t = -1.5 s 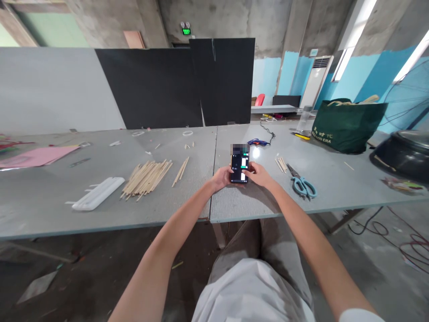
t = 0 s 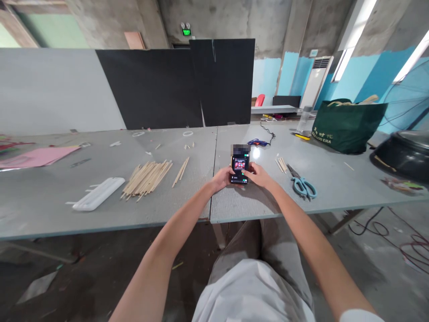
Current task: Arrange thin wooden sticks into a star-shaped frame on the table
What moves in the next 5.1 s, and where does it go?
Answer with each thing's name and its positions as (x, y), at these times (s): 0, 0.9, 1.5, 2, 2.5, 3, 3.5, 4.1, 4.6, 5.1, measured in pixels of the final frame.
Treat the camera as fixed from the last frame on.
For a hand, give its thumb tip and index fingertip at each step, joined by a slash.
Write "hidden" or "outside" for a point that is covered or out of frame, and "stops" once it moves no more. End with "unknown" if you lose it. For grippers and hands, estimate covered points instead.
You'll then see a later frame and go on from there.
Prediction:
left hand: (235, 174)/(241, 168) (234, 172)/(242, 168) (235, 165)/(244, 168) (237, 174)/(244, 168) (236, 174)/(244, 168) (229, 169)/(240, 164) (232, 177)/(239, 166) (234, 174)/(241, 166) (236, 179)/(242, 169) (237, 180)/(243, 169)
right hand: (241, 172)/(242, 169) (241, 169)/(243, 169) (239, 175)/(242, 168) (249, 160)/(249, 165) (251, 158)/(249, 166) (242, 180)/(237, 164) (244, 176)/(239, 166) (245, 173)/(242, 167) (253, 159)/(250, 152) (253, 159)/(253, 149)

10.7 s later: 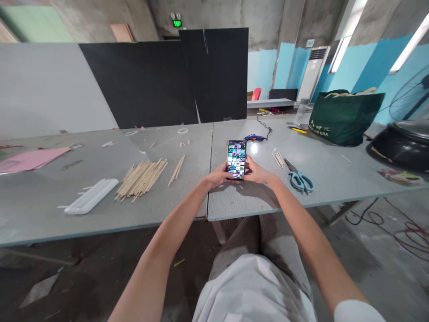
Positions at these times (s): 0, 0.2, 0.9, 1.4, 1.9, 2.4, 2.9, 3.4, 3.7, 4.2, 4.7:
right hand: (239, 180)/(237, 152) (239, 180)/(237, 152) (238, 180)/(237, 151) (238, 178)/(237, 152) (239, 178)/(238, 152) (239, 177)/(237, 152) (238, 178)/(237, 152) (238, 178)/(237, 152) (243, 166)/(247, 143) (248, 164)/(240, 150) (249, 164)/(241, 152)

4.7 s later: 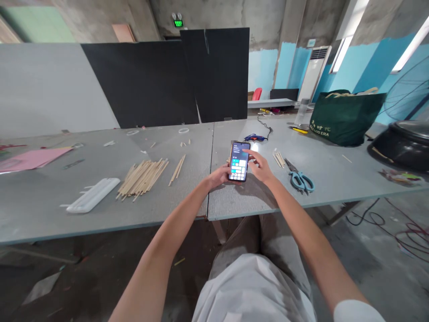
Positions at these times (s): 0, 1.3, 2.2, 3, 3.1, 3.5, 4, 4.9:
right hand: (249, 164)/(241, 152) (240, 171)/(237, 157) (242, 165)/(237, 157) (236, 153)/(234, 140) (235, 153)/(233, 139) (237, 152)/(231, 145) (240, 153)/(235, 141) (236, 157)/(238, 139)

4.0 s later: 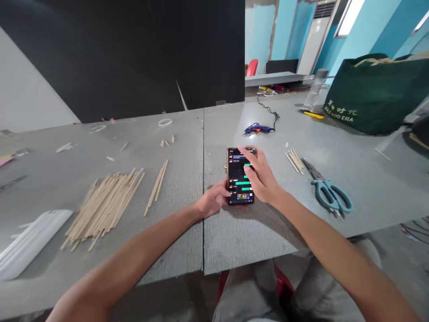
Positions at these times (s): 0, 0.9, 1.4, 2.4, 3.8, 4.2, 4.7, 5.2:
left hand: (230, 195)/(244, 179) (233, 198)/(242, 181) (236, 196)/(242, 180) (241, 197)/(243, 183) (238, 198)/(242, 182) (228, 187)/(243, 179) stops
right hand: (246, 166)/(236, 145) (240, 171)/(241, 141) (242, 168)/(246, 138) (247, 166)/(248, 137) (248, 164)/(249, 137) (253, 159)/(245, 142) stops

